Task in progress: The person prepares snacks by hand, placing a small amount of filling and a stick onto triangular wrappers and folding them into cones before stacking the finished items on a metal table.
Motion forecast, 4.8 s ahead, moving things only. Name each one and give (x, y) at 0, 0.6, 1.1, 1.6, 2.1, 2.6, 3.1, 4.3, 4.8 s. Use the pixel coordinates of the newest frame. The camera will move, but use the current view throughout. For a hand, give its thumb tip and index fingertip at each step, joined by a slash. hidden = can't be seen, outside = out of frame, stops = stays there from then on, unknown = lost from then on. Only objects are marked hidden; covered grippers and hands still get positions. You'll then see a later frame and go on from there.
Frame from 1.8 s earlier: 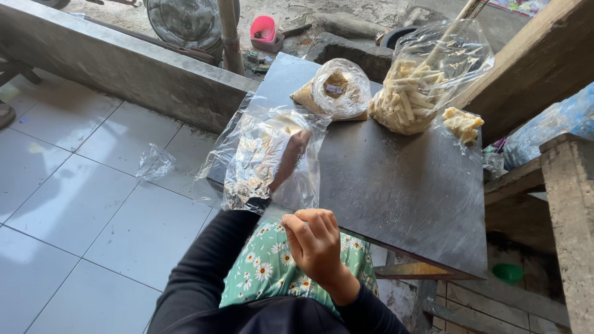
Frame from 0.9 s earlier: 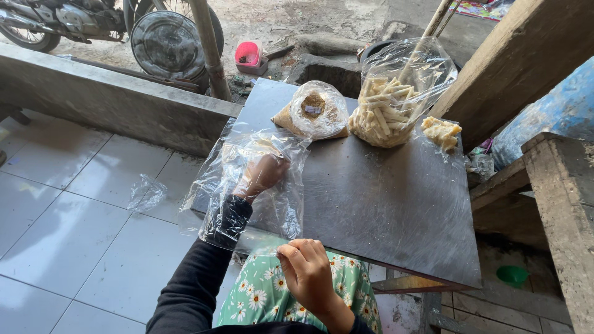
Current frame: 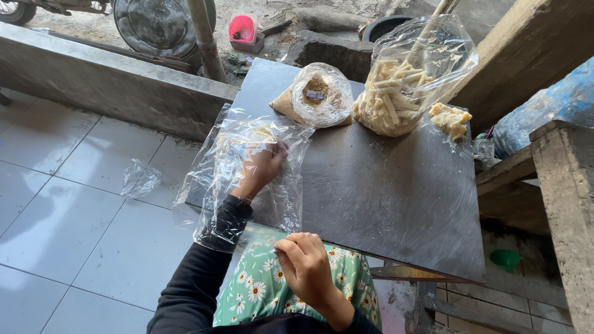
clear empty plastic bag: (246, 181) (236, 173) (230, 177) (236, 172) stops
thick stack of triangular wrappers: (264, 139) (263, 146) (211, 180) (118, 113) (295, 175) (286, 180) (280, 178) (253, 177) (253, 177)
thin stack of triangular wrappers: hidden hidden hidden hidden hidden hidden hidden (346, 178) (329, 151)
left hand: (283, 155)/(283, 151) (248, 132)/(253, 126) (174, 189)/(180, 182) (91, 93)/(92, 88) (292, 157)/(294, 144) (278, 192)/(301, 165) (278, 181)/(289, 163) (342, 150)/(361, 171) (324, 149)/(330, 139)
right hand: (278, 250)/(278, 244) (295, 162)/(299, 145) (266, 140)/(274, 123) (303, 156)/(306, 142) (364, 218)/(367, 205) (367, 222)/(366, 212) (359, 223)/(359, 213) (366, 179)/(366, 176) (392, 158)/(393, 153)

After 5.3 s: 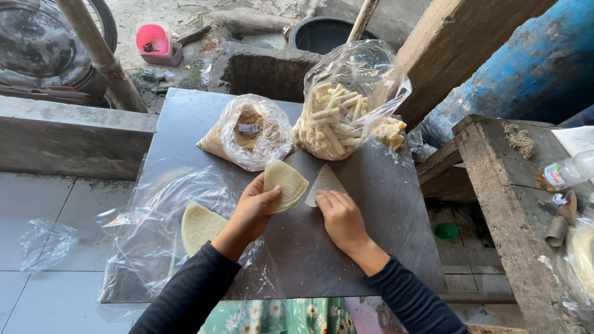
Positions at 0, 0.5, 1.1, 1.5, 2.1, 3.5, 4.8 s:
thin stack of triangular wrappers: (284, 186) (287, 187) (296, 198) (287, 189) (284, 185) (294, 206) (285, 188)
single triangular wrapper: (326, 185) (322, 189) (319, 198) (319, 198) hidden hidden hidden
single triangular wrapper: hidden hidden hidden (341, 178) (319, 194) (321, 185) hidden
left hand: (279, 187)/(283, 170) (280, 188)/(286, 172) (265, 177)/(306, 187) (283, 196)/(284, 174) (279, 191)/(281, 170) (286, 190)/(306, 191) (281, 193)/(280, 171)
right hand: (323, 203)/(319, 198) (316, 212)/(315, 204) (295, 222)/(292, 213) (356, 169)/(359, 168) (318, 210)/(313, 205) (306, 213)/(305, 210) (312, 215)/(316, 213)

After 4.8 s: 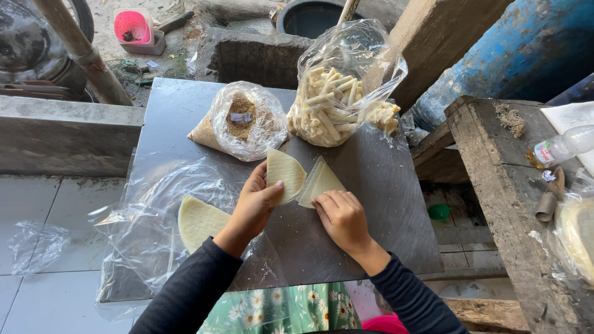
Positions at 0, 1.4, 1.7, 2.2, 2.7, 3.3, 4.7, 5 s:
thin stack of triangular wrappers: (285, 176) (292, 186) (296, 194) (289, 184) (286, 180) (288, 180) (296, 199) (291, 183)
single triangular wrapper: hidden hidden hidden (337, 167) (319, 193) stops
single triangular wrapper: hidden hidden hidden hidden hidden hidden (307, 190) (357, 170)
left hand: (281, 182)/(279, 160) (264, 166)/(296, 169) (274, 170)/(305, 179) (284, 190)/(285, 166) (280, 184)/(280, 161) (284, 184)/(284, 162) (295, 192)/(301, 178) (287, 190)/(286, 163)
right hand: (314, 203)/(318, 200) (308, 208)/(310, 194) (308, 215)/(303, 206) (350, 167)/(351, 161) (323, 211)/(318, 204) (323, 216)/(318, 209) (321, 198)/(317, 199) (363, 170)/(364, 167)

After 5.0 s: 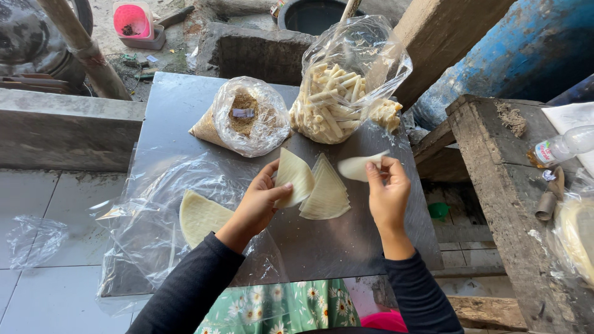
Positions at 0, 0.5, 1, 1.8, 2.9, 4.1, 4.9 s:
thin stack of triangular wrappers: (293, 179) (295, 177) (296, 177) (299, 196) (296, 180) (306, 191) (297, 180)
single triangular wrapper: (360, 167) (326, 194) (328, 195) (326, 211) hidden hidden hidden
single triangular wrapper: hidden hidden hidden (309, 189) (328, 203) (330, 219) hidden
single triangular wrapper: hidden hidden hidden hidden hidden (336, 178) (333, 210)
left hand: (290, 185)/(289, 159) (291, 184)/(289, 160) (293, 184)/(292, 159) (293, 179)/(305, 175) (290, 183)/(291, 160) (303, 198)/(308, 173) (293, 183)/(293, 160)
right hand: (367, 166)/(367, 164) (334, 211)/(327, 207) (332, 217)/(325, 213) (321, 205)/(320, 203) (335, 227)/(330, 224) (355, 177)/(351, 172) (339, 234)/(329, 226)

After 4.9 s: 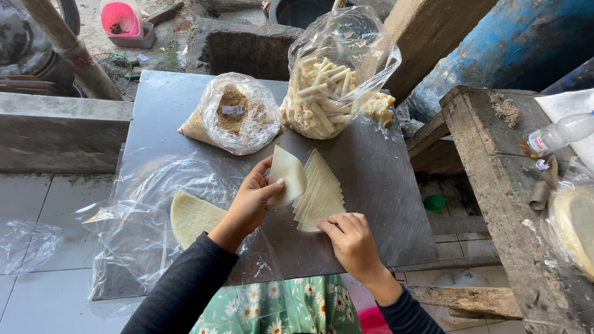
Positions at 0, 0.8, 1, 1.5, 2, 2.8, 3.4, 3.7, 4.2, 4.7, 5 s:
thin stack of triangular wrappers: (287, 176) (290, 181) (297, 188) (298, 206) (297, 189) (291, 179) (304, 204) (303, 195) (291, 177) (298, 179) (300, 180)
single triangular wrapper: (321, 206) (322, 207) (319, 218) (319, 218) (319, 218) hidden hidden hidden hidden hidden hidden
single triangular wrapper: hidden hidden hidden (308, 192) (336, 174) (322, 213) (317, 228) (317, 228) hidden hidden hidden
single triangular wrapper: hidden hidden hidden hidden hidden hidden hidden (333, 184) (321, 218) (325, 221) (326, 223)
left hand: (282, 180)/(282, 156) (283, 178)/(287, 160) (273, 166)/(299, 168) (299, 197)/(308, 177) (294, 194)/(299, 169) (287, 183)/(287, 159) (294, 222)/(310, 180) (295, 201)/(301, 168) (284, 182)/(286, 158) (289, 186)/(291, 159) (289, 187)/(292, 160)
right hand: (330, 230)/(320, 222) (323, 236)/(316, 221) (317, 229)/(323, 206) (314, 212)/(314, 207) (351, 177)/(347, 172) (324, 236)/(319, 229) (311, 219)/(309, 211) (356, 182)/(351, 177) (331, 237)/(323, 233) (331, 248)/(322, 241) (324, 251)/(319, 241)

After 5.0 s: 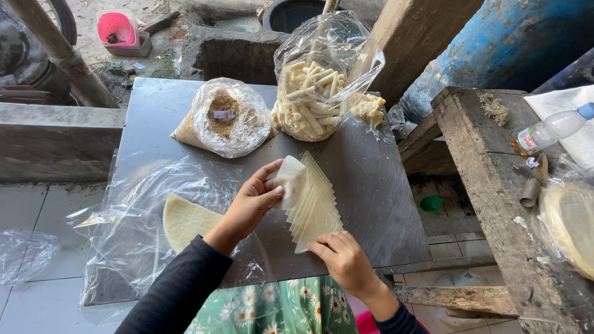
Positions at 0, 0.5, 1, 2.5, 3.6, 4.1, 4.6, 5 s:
thin stack of triangular wrappers: (291, 181) (325, 223) (322, 235) (322, 241) stops
small pinch of pale yellow paste: hidden hidden hidden hidden hidden hidden (372, 128) (329, 194)
left hand: (281, 189)/(284, 163) (314, 228)/(315, 199) (309, 244)/(307, 211) (330, 235)/(303, 190) (289, 255)/(287, 227) (322, 238)/(292, 192) (328, 239)/(290, 186) (329, 235)/(289, 183)
right hand: (317, 252)/(312, 242) (337, 216)/(335, 212) (330, 230)/(332, 220) (348, 209)/(325, 202) (340, 242)/(342, 224) (383, 200)/(379, 185) (385, 140)/(372, 129) (352, 198)/(337, 193)

